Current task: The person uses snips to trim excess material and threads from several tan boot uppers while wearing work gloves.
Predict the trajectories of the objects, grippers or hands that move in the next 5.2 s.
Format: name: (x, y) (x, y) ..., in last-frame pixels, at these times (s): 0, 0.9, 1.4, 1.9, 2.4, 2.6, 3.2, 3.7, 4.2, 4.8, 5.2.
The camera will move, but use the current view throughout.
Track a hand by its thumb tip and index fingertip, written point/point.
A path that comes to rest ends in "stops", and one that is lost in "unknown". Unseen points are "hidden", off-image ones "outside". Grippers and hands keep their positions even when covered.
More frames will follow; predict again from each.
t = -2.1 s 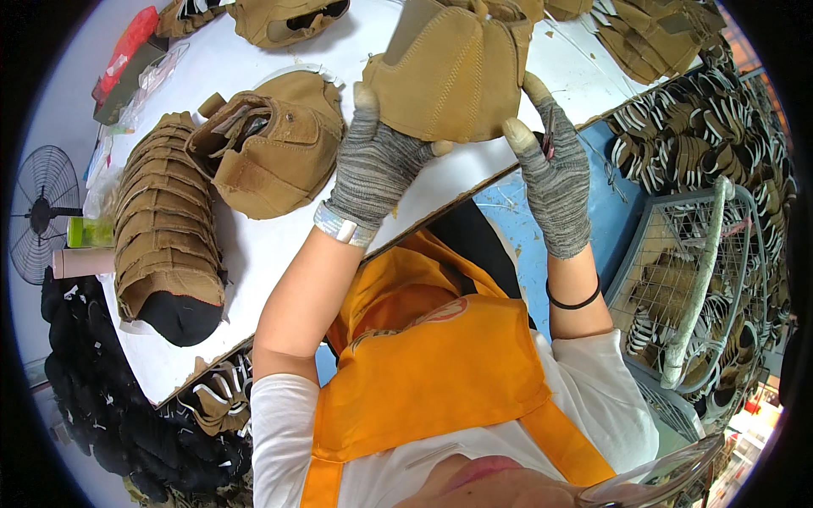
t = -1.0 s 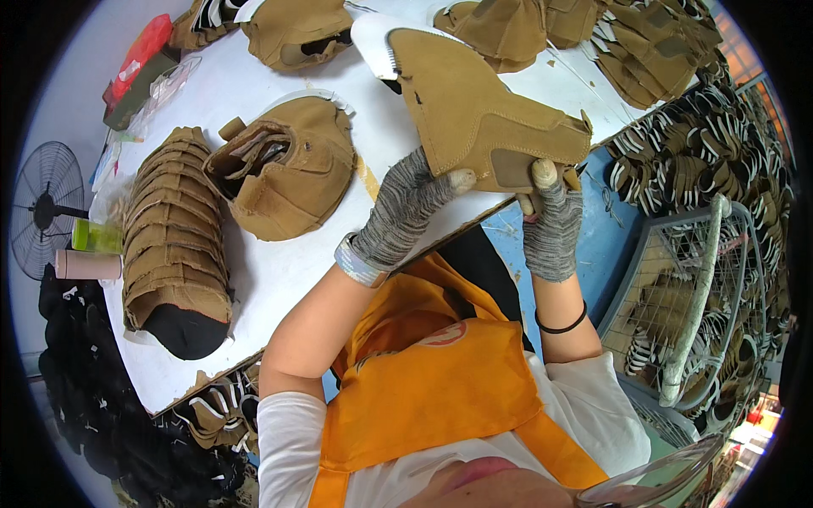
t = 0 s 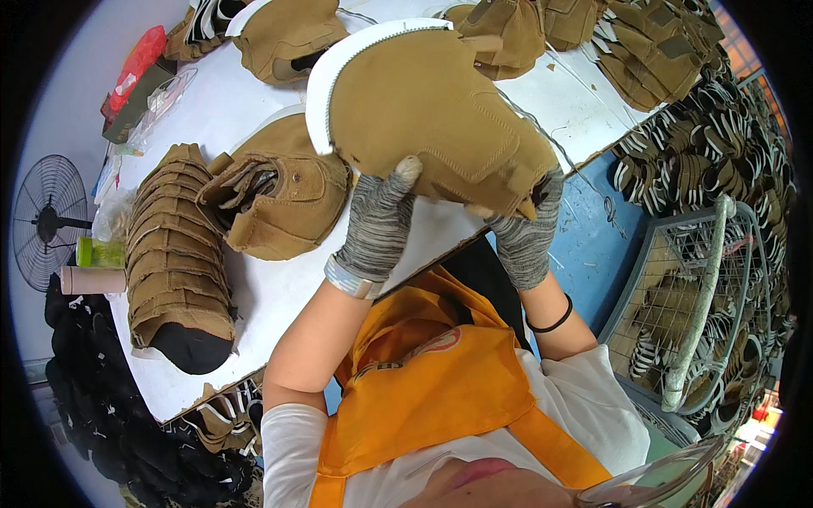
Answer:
tan boot upper: (426, 117) (423, 124) (446, 178) (442, 152) (438, 136) (427, 131) (437, 133) (366, 112) (279, 182) (291, 152) (285, 159)
left hand: (418, 161)/(413, 130) (410, 164)/(415, 135) (379, 167)/(426, 155) (373, 159)/(419, 144) (389, 161)/(417, 136) (387, 159)/(416, 135) (376, 147)/(420, 132) (213, 181)/(263, 147) (204, 189)/(193, 175) (218, 163)/(218, 147) (254, 128)/(241, 114)
right hand: (468, 210)/(531, 142) (588, 137)/(576, 127) (545, 124)/(523, 109) (680, 203)/(687, 191) (561, 232)/(556, 201) (531, 206)/(532, 198) (575, 177)/(537, 188) (493, 73)/(451, 69) (353, 128)/(348, 137) (340, 81)/(344, 65) (276, 93)/(284, 104)

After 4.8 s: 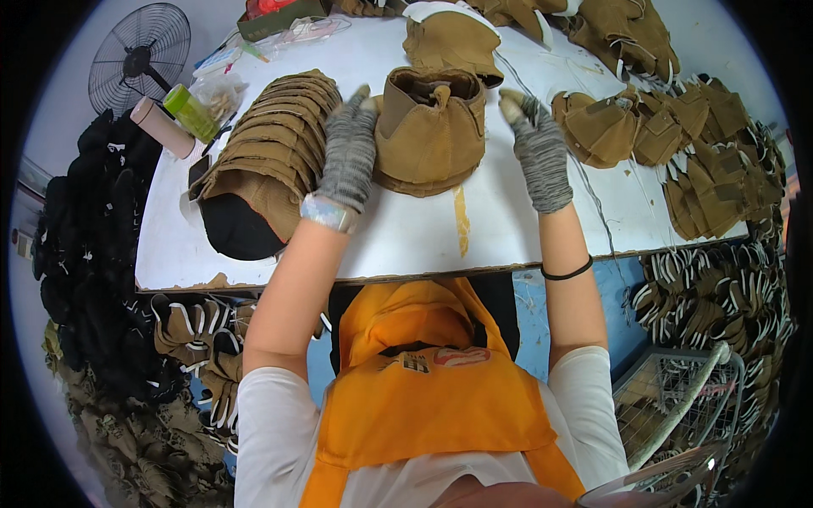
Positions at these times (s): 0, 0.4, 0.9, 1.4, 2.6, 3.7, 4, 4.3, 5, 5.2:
tan boot upper: (429, 132) (431, 132) (412, 132) (407, 110) (391, 125) stops
tan boot upper: (453, 43) (453, 43) (453, 43) (452, 47) (542, 155) (518, 175) (519, 175) (522, 163) stops
pink-handled thread snips: hidden hidden hidden hidden hidden (612, 241) (623, 229) (612, 215) (643, 211) (610, 215)
left hand: (374, 104)/(374, 92) (440, 98)/(421, 82) (389, 89)/(381, 77) (427, 130)/(424, 100) (526, 167)/(531, 152) (482, 142)/(511, 144) (485, 140)/(514, 146) (493, 145)/(515, 151) stops
right hand: (498, 106)/(500, 96) (465, 87)/(451, 96) (438, 86)/(422, 99) (485, 80)/(490, 64) (579, 226)/(600, 188) (653, 213)/(615, 205) (630, 205)/(625, 190) (598, 197)/(601, 169) (600, 205)/(607, 195) (594, 201)/(600, 187)

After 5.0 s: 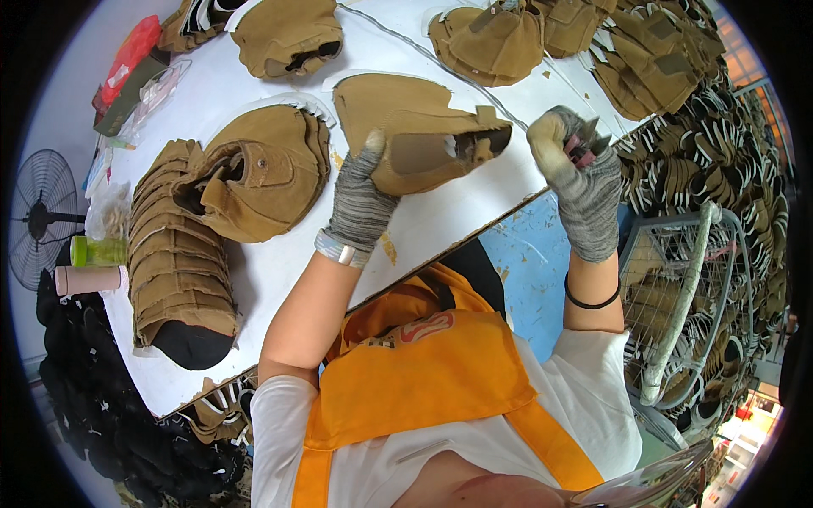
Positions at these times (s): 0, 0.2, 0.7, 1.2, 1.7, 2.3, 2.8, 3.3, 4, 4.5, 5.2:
tan boot upper: (417, 132) (411, 131) (411, 125) (417, 132) (411, 134) (416, 136) (412, 131) (400, 121) (415, 131) (415, 113) (417, 146)
pink-handled thread snips: (584, 144) (543, 161) (516, 153) (587, 126) (500, 130) (479, 133) (556, 126) (536, 159) (518, 140) hidden hidden
left hand: (375, 132)/(396, 119) (372, 131)/(396, 118) (379, 135)/(392, 113) (371, 133)/(392, 116) (366, 132)/(396, 119) (367, 134)/(401, 123) (361, 131)/(393, 118) (354, 138)/(384, 116) (361, 137)/(408, 120) (397, 160)/(428, 127) (340, 130)/(410, 120)
right hand: (526, 154)/(531, 138) (517, 150)/(518, 131) (508, 147)/(510, 132) (565, 137)/(545, 141) (501, 152)/(497, 102) (496, 147)/(477, 112) (555, 124)/(545, 99) (503, 157)/(491, 165) (487, 146)/(501, 117) (484, 181)/(514, 149) (445, 243)/(457, 218)

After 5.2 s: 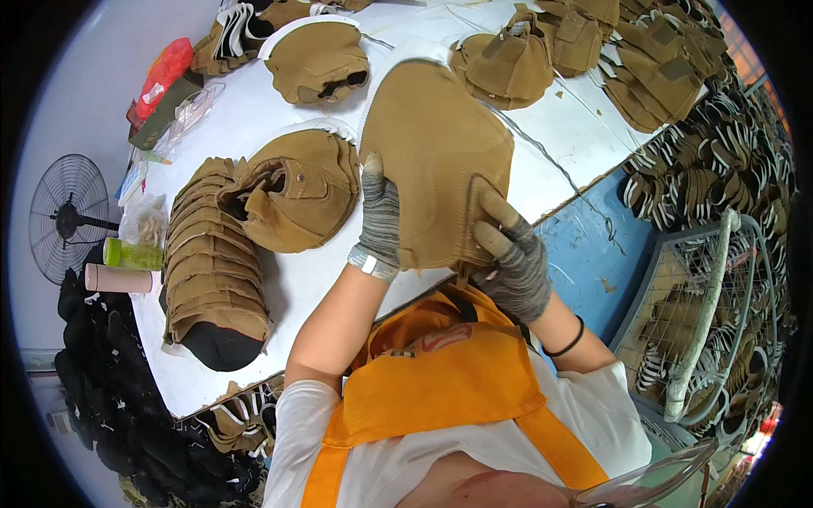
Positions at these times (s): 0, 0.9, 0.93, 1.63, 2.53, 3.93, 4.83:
tan boot upper: (436, 165) (248, 189) (253, 184) (299, 174) (294, 184) (303, 177) (303, 177)
tan boot upper: (316, 60) (316, 60) (316, 60) (316, 60) (316, 60) outside (519, 127)
pink-handled thread snips: hidden hidden hidden (345, 109) (294, 103) hidden (576, 169)
left hand: (366, 152)/(430, 143) (174, 213)/(183, 172) (187, 206)/(190, 173) (227, 212)/(211, 190) (263, 171)/(253, 160) (310, 189)/(236, 172) (516, 156)/(500, 126)
right hand: (464, 255)/(473, 228) (290, 95)/(296, 91) (297, 102)/(299, 94) (324, 120)/(331, 112) (278, 136)/(282, 130) outside (554, 152)/(567, 131)

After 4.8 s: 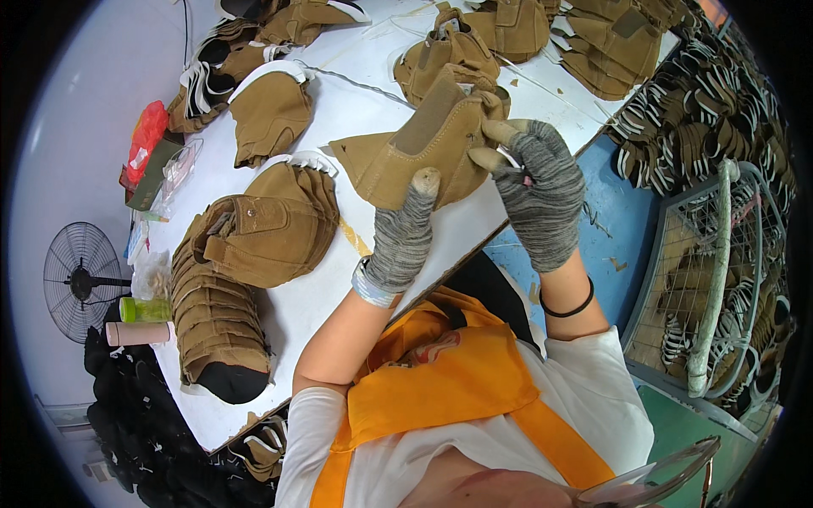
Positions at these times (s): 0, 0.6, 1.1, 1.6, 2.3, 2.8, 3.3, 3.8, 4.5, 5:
tan boot upper: (419, 150) (405, 162) (411, 169) (397, 170) (378, 153) (372, 155) (380, 155) (385, 165) (380, 152) (350, 150)
pink-handled thread snips: (516, 166) (562, 157) (498, 174) hidden hidden (478, 181) (527, 157) (484, 206) (494, 182) (504, 156)
left hand: (437, 173)/(429, 143) (424, 181)/(416, 152) (455, 200)/(437, 167) (430, 198)/(425, 166) (342, 188)/(367, 148) (339, 185)/(375, 144) (339, 185)/(377, 145) (363, 202)/(397, 151) (336, 179)/(375, 143) (344, 199)/(361, 149)
right hand: (489, 154)/(496, 130) (528, 143)/(538, 132) (479, 172)/(485, 152) (468, 170)/(476, 155) (508, 178)/(516, 169) (471, 167)/(453, 190) (499, 162)/(490, 158) (485, 163)/(458, 184) (492, 146)/(502, 127) (481, 156)/(468, 194)

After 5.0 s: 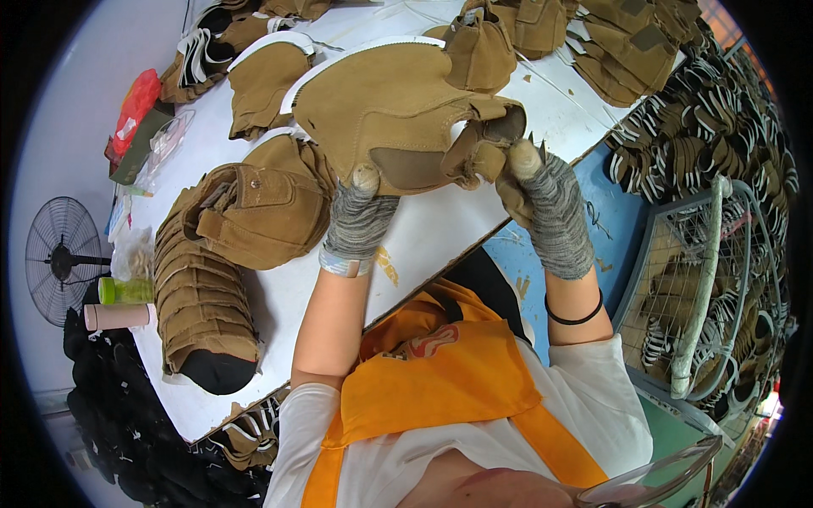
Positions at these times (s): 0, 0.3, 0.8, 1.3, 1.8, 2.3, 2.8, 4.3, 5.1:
tan boot upper: (400, 117) (399, 116) (394, 121) (406, 131) (405, 130) (404, 128) (404, 130) (400, 129) (394, 162)
pink-handled thread snips: (536, 149) (528, 158) hidden hidden hidden hidden hidden hidden (490, 151)
left hand: (362, 175)/(377, 125) (375, 175)/(371, 128) (332, 151)/(372, 121) (338, 147)/(382, 120) (343, 148)/(384, 127) (340, 147)/(382, 122) (343, 146)/(387, 122) (355, 150)/(380, 121) (355, 183)/(376, 173)
right hand: (516, 146)/(492, 182) (498, 157)/(489, 188) (480, 169)/(464, 186) (453, 187)/(446, 170) (459, 169)/(454, 168) (444, 183)/(441, 172) (459, 177)/(458, 174) (520, 157)/(514, 132) (460, 160)/(463, 172)

